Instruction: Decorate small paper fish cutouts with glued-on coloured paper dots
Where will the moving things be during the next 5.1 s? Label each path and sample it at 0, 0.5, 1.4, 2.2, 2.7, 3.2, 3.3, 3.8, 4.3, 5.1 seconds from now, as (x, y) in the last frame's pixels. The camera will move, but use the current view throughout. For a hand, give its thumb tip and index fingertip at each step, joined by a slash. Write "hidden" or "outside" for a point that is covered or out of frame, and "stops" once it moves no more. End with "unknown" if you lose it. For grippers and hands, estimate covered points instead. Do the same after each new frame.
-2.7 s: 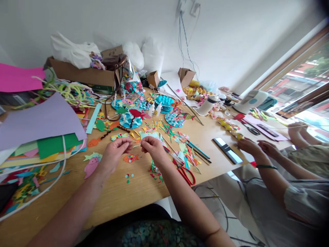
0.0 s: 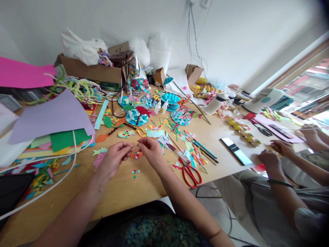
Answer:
left hand: (134, 147)/(132, 148) (136, 150)/(134, 152) (128, 159)/(131, 159) (128, 161)/(131, 160) stops
right hand: (138, 145)/(135, 144) (136, 150)/(135, 152) (142, 155)/(141, 157) (143, 155)/(141, 157) (142, 155)/(142, 156) (144, 154)/(142, 155) (145, 154)/(141, 156) stops

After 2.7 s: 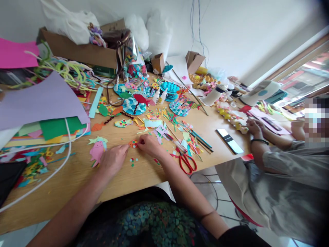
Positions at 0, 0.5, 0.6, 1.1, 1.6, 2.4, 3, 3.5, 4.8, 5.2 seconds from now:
left hand: (125, 150)/(129, 149) (125, 150)/(129, 148) (125, 150)/(128, 148) (125, 151)/(128, 148) (125, 151)/(128, 147) (125, 151)/(128, 148) (125, 151)/(128, 148) (123, 147)/(125, 143) (183, 186)/(185, 186) (168, 164)/(168, 172)
right hand: (140, 144)/(139, 146) (142, 143)/(140, 144) (142, 143)/(139, 145) (140, 144)/(137, 145) (140, 144)/(137, 145) (140, 144)/(137, 146) (140, 143)/(137, 146) (153, 158)/(149, 161) (161, 122)/(158, 119) (164, 124)/(161, 121)

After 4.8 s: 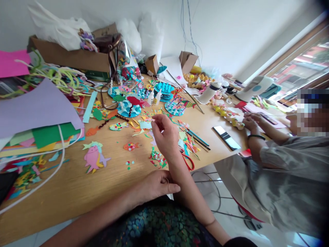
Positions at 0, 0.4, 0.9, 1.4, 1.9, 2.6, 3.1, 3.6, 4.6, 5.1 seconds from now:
left hand: (178, 186)/(181, 186) (162, 165)/(163, 173) (124, 139)/(136, 137) (121, 146)/(122, 139) (120, 149)/(125, 143) (120, 154)/(123, 152) (119, 159)/(123, 156) (127, 164)/(128, 163) (126, 163)/(128, 164) (132, 168)/(134, 167)
right hand: (153, 123)/(150, 120) (157, 125)/(154, 122) (154, 144)/(151, 146) (146, 161)/(143, 163) (132, 169)/(129, 170) (131, 169)/(129, 169) (136, 168)/(132, 167) (136, 168)/(134, 169) (135, 167)/(134, 167) (136, 166)/(135, 166)

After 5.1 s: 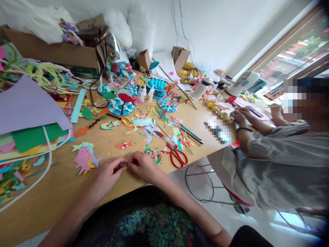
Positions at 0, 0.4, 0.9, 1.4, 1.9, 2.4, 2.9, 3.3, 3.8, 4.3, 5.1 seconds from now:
thin wooden toothpick: hidden hidden hidden hidden (132, 141) (128, 134) (129, 134) (128, 134) (128, 134) hidden hidden
small green paper dot: hidden (127, 164) (126, 159) (126, 156) hidden hidden hidden hidden hidden hidden hidden
left hand: (126, 167)/(128, 165) (127, 165)/(126, 168) (125, 160)/(126, 162) (126, 156)/(126, 157) (113, 153)/(118, 152) (113, 155)/(120, 150) stops
right hand: (130, 165)/(129, 165) (129, 166)/(129, 167) (129, 161)/(128, 161) (129, 157)/(128, 159) (135, 142)/(133, 143) (132, 142)/(130, 146) stops

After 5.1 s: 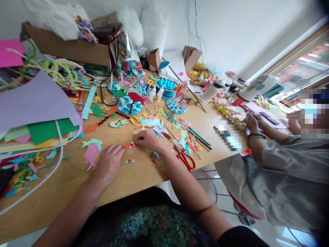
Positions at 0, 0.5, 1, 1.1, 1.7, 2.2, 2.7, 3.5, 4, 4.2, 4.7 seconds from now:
left hand: (119, 155)/(126, 149) (118, 155)/(127, 149) (118, 155)/(127, 150) (118, 155)/(127, 149) (118, 155)/(126, 150) (123, 152)/(132, 148) (126, 149)/(133, 147) (127, 149)/(135, 146) (126, 149)/(134, 147) (126, 149)/(135, 147) (120, 151)/(132, 147)

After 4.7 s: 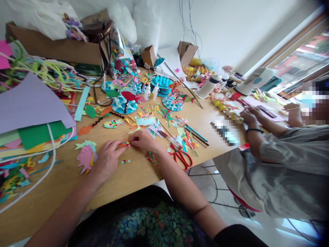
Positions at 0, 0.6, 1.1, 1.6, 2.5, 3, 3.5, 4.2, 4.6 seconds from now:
left hand: (115, 152)/(128, 147) (110, 156)/(122, 150) (106, 160)/(119, 155) (109, 168)/(121, 164) (115, 163)/(119, 163) (104, 153)/(105, 155) (109, 152)/(110, 156) stops
right hand: (133, 143)/(131, 145) (134, 143)/(131, 143) (135, 158)/(131, 160) (124, 164)/(127, 162) (141, 161)/(138, 162) (133, 182)/(132, 184) (134, 184)/(133, 186) stops

